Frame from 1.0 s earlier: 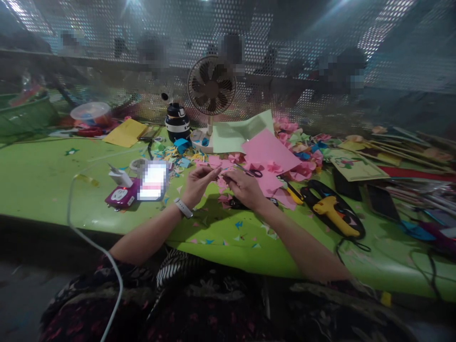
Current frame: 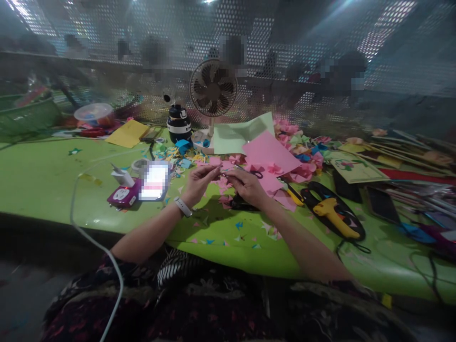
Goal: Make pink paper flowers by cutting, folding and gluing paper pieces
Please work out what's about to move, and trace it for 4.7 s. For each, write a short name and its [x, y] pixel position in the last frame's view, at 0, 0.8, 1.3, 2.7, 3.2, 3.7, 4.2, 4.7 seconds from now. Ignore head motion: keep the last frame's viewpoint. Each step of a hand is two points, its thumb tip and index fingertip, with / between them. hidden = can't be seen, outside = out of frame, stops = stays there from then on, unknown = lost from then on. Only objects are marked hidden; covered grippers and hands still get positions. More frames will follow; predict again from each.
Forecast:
folded pink paper petal: [222, 171] [222, 172] [223, 173] [226, 179] stops
left hand: [221, 169]/[219, 168] [222, 171]/[219, 172] [211, 161]/[209, 163] [228, 184]/[229, 182] [223, 181]/[225, 176] [226, 176]/[223, 177] [225, 181]/[225, 173] [226, 183]/[223, 179]

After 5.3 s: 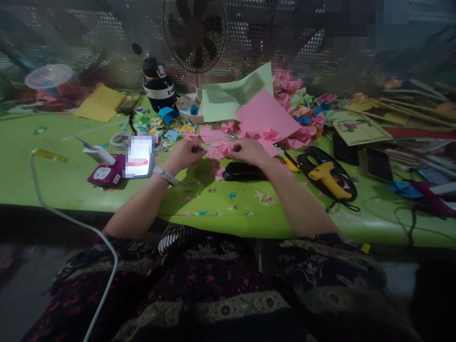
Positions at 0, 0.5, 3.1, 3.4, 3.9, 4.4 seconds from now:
yellow hot glue gun: [328, 179] [328, 179] hidden [259, 152] [240, 150] [241, 151]
folded pink paper petal: [204, 148] [218, 144] [214, 147] [212, 149] [214, 151] [215, 151]
left hand: [204, 154]/[203, 155] [218, 150]/[216, 141] [216, 149]/[208, 149] [214, 150]/[206, 148] [217, 150]/[209, 150] [219, 151]/[210, 151]

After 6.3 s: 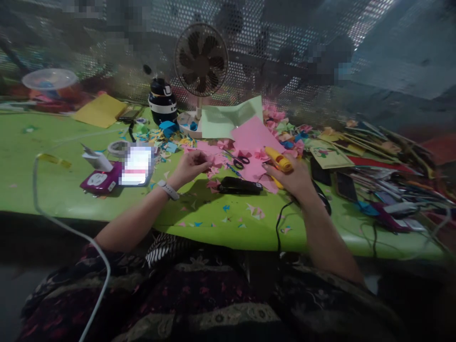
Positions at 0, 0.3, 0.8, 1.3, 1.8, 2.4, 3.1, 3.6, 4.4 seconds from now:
yellow hot glue gun: [279, 161] [302, 182] [305, 194] stops
folded pink paper petal: [213, 162] [212, 161] [206, 153] [196, 147] [200, 151] [207, 159] [206, 157] [203, 154] [201, 156]
left hand: [215, 164]/[207, 163] [216, 164]/[208, 162] [210, 156]/[202, 155] [202, 146]/[196, 148] [202, 150]/[197, 150] [211, 163]/[204, 156] [211, 161]/[204, 156] [204, 156]/[199, 153] [202, 158]/[200, 154]
right hand: [264, 166]/[274, 165] [296, 191]/[307, 177] [305, 196]/[309, 188] [218, 168]/[216, 170] [214, 169]/[210, 171] [215, 162]/[215, 163] [214, 160]/[214, 160] [215, 170]/[214, 168] [219, 165]/[219, 167]

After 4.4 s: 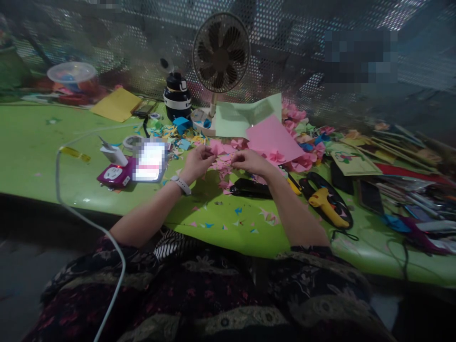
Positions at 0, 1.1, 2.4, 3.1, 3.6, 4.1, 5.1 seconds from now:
folded pink paper petal: [215, 156] [226, 157] hidden hidden hidden hidden hidden
pink paper flower: [225, 163] [230, 155] [227, 155] [227, 153] stops
left hand: [216, 157]/[214, 153] [228, 162]/[220, 164] [227, 164]/[221, 166] [225, 160]/[219, 163] [223, 156]/[220, 157] [224, 161]/[224, 159] [221, 157]/[223, 154]
right hand: [233, 165]/[232, 167] [236, 161]/[234, 163] [232, 159]/[234, 161] [232, 157]/[236, 159] [234, 153]/[235, 153] [231, 155]/[233, 153] [236, 155]/[235, 155]

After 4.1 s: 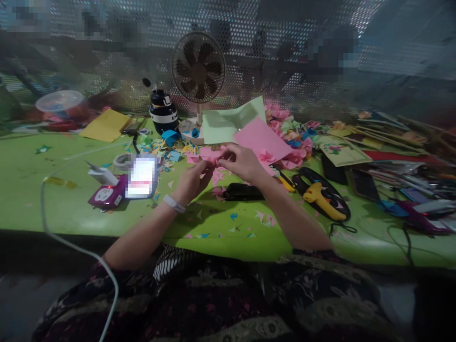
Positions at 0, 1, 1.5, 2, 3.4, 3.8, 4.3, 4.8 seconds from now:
pink paper flower: [214, 160] [216, 158] [224, 149] [324, 86] hidden hidden hidden hidden
small pink paper square: hidden hidden hidden hidden [216, 156] [216, 156] [206, 154] [207, 150]
left hand: [213, 168]/[213, 167] [210, 165]/[211, 162] [205, 165]/[206, 149] [208, 166]/[211, 156] [178, 138]/[175, 133] [182, 143]/[183, 139] [190, 148]/[192, 145] [199, 154]/[200, 156]
right hand: [219, 162]/[221, 160] [224, 162]/[223, 161] [231, 153]/[227, 152] [323, 104]/[315, 99] [225, 164]/[227, 161] [210, 158]/[209, 156] [213, 154]/[213, 155] [211, 149]/[211, 150]

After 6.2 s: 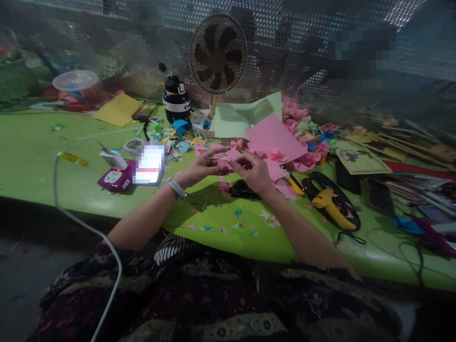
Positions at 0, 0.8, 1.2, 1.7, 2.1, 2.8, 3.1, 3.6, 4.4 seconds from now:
left hand: [227, 169]/[230, 150] [226, 160]/[225, 164] [226, 160]/[224, 165] [226, 164]/[223, 168] [227, 163]/[223, 168] [223, 162]/[218, 164] [228, 156]/[225, 164] [226, 161]/[220, 166] [230, 166]/[227, 167]
right hand: [228, 160]/[233, 165] [226, 163]/[234, 168] [226, 163]/[234, 169] [225, 164]/[234, 170] [226, 165]/[232, 171] [232, 161]/[239, 167] [225, 164]/[231, 171] [231, 169]/[228, 159] [228, 166]/[229, 168]

